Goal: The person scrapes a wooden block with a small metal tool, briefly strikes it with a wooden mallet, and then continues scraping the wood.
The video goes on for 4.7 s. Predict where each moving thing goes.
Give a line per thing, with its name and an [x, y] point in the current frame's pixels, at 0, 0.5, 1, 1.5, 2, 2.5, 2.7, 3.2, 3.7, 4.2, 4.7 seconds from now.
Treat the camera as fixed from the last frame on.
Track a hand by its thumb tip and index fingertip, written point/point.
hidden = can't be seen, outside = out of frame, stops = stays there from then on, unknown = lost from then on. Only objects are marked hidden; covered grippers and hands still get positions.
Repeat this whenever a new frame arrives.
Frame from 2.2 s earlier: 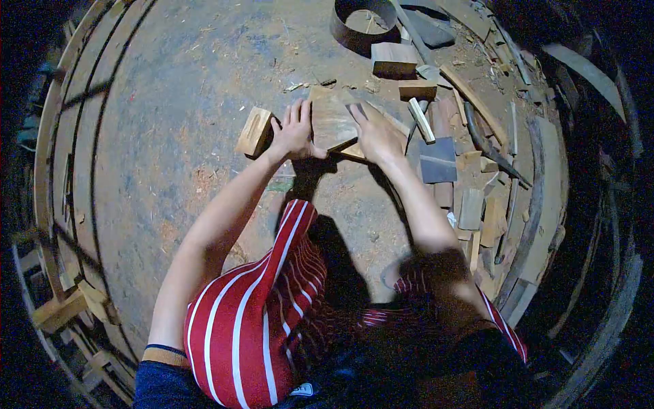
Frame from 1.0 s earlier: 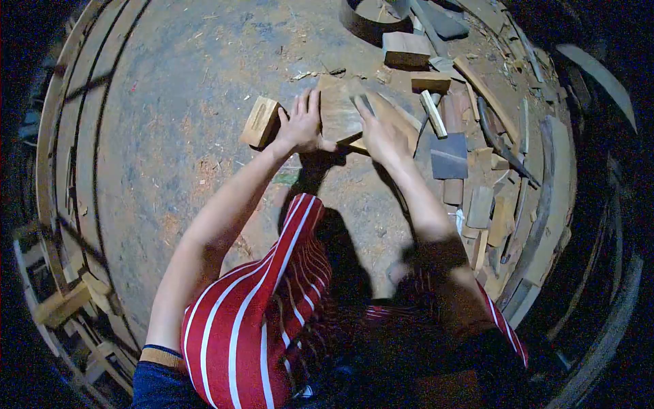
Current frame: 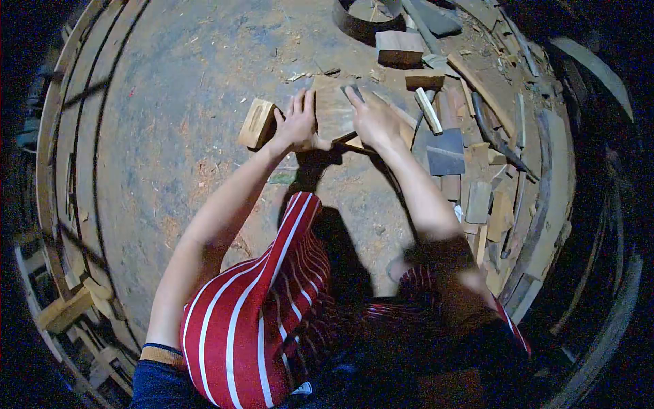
small folded gray sandpaper piece: [353, 95] [346, 97] [341, 98] [341, 99] [342, 98] [356, 102] [357, 102] [361, 105] [365, 107] [371, 117] [373, 125]
right hand: [357, 107]/[349, 86] [354, 115]/[344, 94] [349, 117]/[337, 95] [348, 120]/[336, 98] [350, 120]/[339, 97] [362, 120]/[355, 101] [365, 123]/[358, 105] [367, 118]/[360, 98] [369, 120]/[366, 101] [377, 133]/[371, 113] [380, 141]/[378, 119]

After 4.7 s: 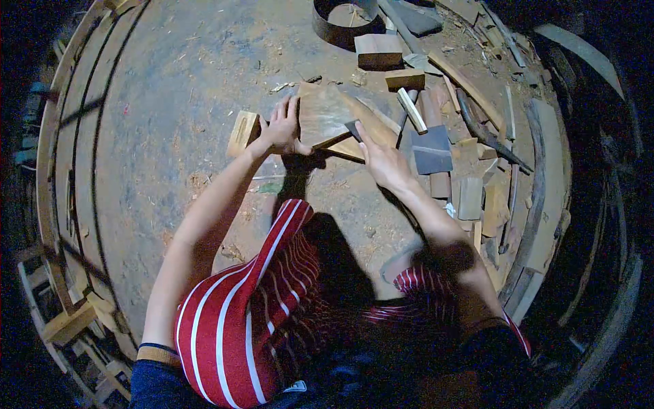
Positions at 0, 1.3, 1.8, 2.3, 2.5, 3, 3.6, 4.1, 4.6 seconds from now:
small folded gray sandpaper piece: [354, 129] [337, 101] [335, 106] [331, 113] [327, 104] [320, 94] [325, 117] [324, 101] [335, 102]
right hand: [361, 144]/[359, 122] [341, 114]/[340, 97] [341, 116]/[338, 97] [337, 126]/[335, 107] [334, 118]/[331, 99] [330, 108]/[324, 88] [334, 135]/[328, 111] [333, 121]/[328, 97] [342, 116]/[339, 98]

